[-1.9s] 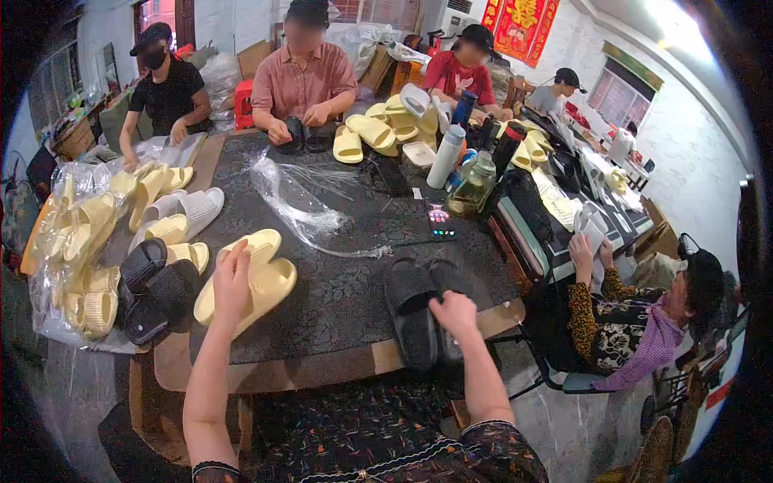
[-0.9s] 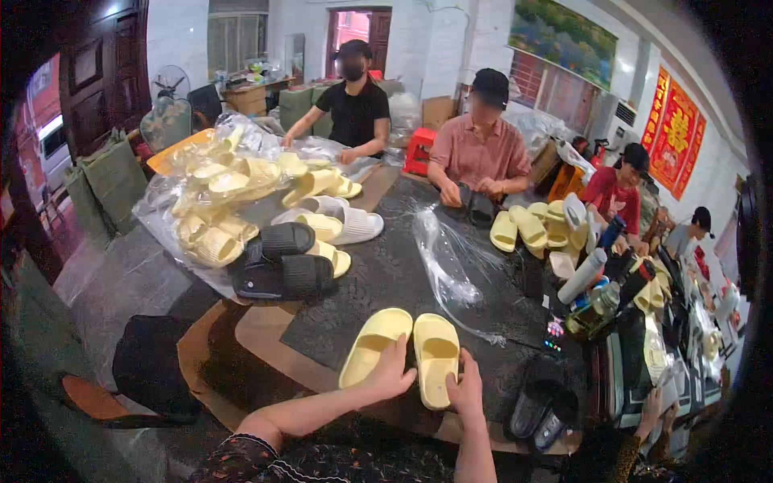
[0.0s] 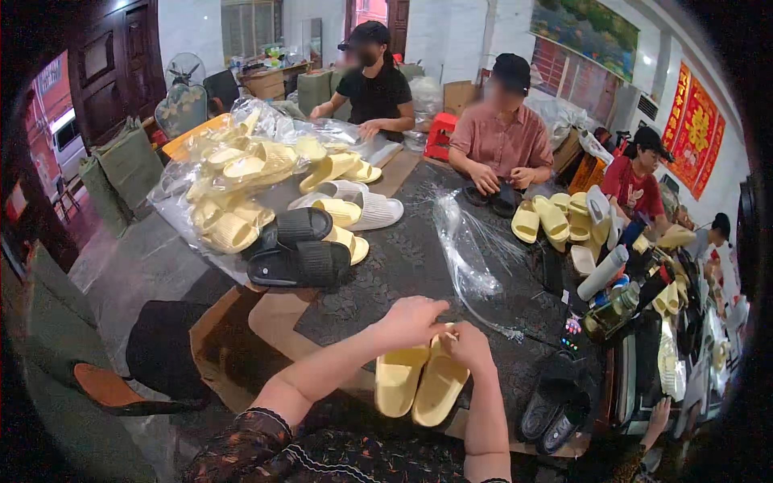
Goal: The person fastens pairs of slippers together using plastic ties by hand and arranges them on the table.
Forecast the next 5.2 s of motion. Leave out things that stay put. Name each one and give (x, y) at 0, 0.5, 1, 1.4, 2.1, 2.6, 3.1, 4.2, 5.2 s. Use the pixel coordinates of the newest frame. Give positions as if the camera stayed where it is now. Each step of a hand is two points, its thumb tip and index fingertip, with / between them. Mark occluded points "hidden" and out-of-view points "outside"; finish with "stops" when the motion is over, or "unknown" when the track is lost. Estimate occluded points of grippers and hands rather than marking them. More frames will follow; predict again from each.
left hand: (447, 328)/(445, 311) (456, 313)/(453, 314) (455, 310)/(453, 308) (457, 306)/(452, 307) (458, 316)/(456, 316) (458, 318)/(455, 316) (451, 309)/(448, 308) (451, 302)/(450, 300) (453, 310)/(452, 309)
right hand: (443, 338)/(450, 334) (449, 332)/(451, 325) (441, 331)/(447, 327) (462, 314)/(463, 317) (470, 313)/(470, 315) (470, 313)/(468, 315) (457, 317)/(458, 318) stops

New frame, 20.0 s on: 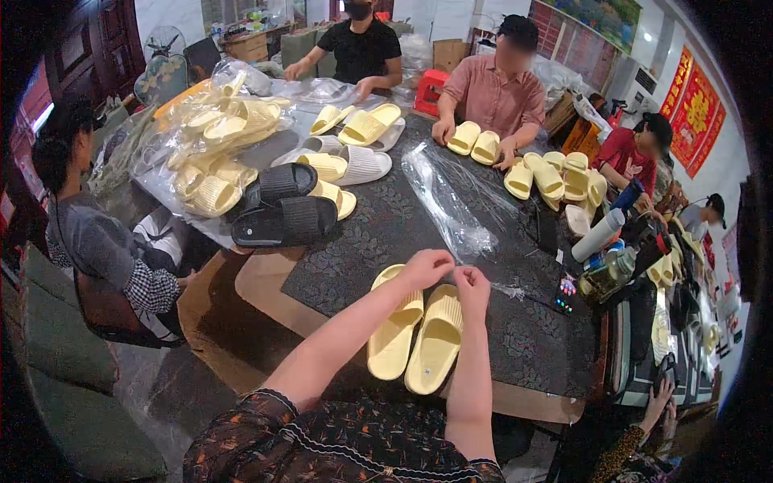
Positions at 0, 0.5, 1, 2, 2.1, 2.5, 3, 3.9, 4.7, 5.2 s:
pair of yellow slippers: (414, 328) (415, 330) (415, 330) (417, 331) (416, 326) (447, 337) (565, 368) stops
pair of black slippers: (283, 208) (283, 208) (283, 208) (283, 208) (283, 208) (283, 208) (283, 208) (295, 221) (404, 346) (407, 349)
left hand: (452, 266)/(450, 265) (446, 261)/(444, 260) (446, 264)/(444, 262) (436, 250)/(437, 253) (435, 248)/(436, 252) (419, 271)/(419, 258) (364, 286)/(366, 280) (290, 216)/(292, 202) (429, 356)/(422, 312) (426, 303)/(428, 277)
right hand: (457, 270)/(457, 273) (457, 269)/(458, 270) (457, 270)/(457, 270) (408, 343)/(430, 336) (403, 329)/(424, 332) (454, 341)/(464, 346) (572, 365)/(576, 374) (495, 337)/(506, 328) (436, 304)/(437, 297) (442, 290)/(445, 286)

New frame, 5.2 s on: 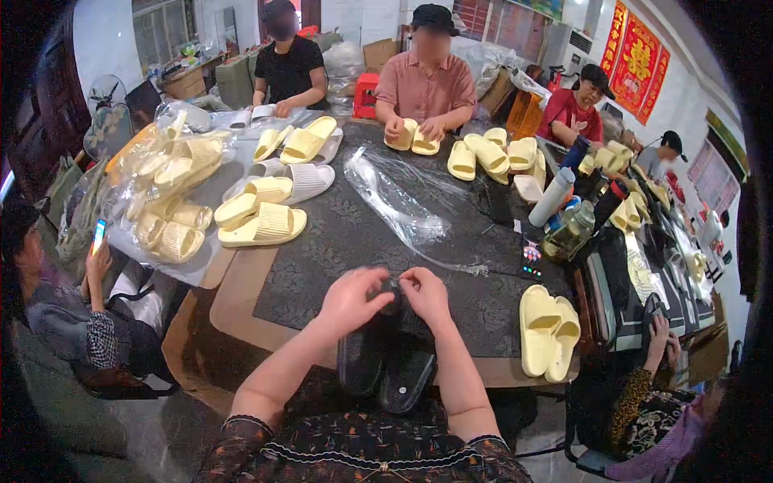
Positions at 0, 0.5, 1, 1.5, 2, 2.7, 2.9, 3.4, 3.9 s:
left hand: (388, 298)/(385, 273) (406, 280)/(404, 273) (404, 281)/(394, 256) (409, 284)/(406, 278) (404, 280)/(402, 277) (402, 278)/(401, 278) (404, 279)/(402, 278) (405, 280)/(408, 273) (405, 278)/(403, 279)

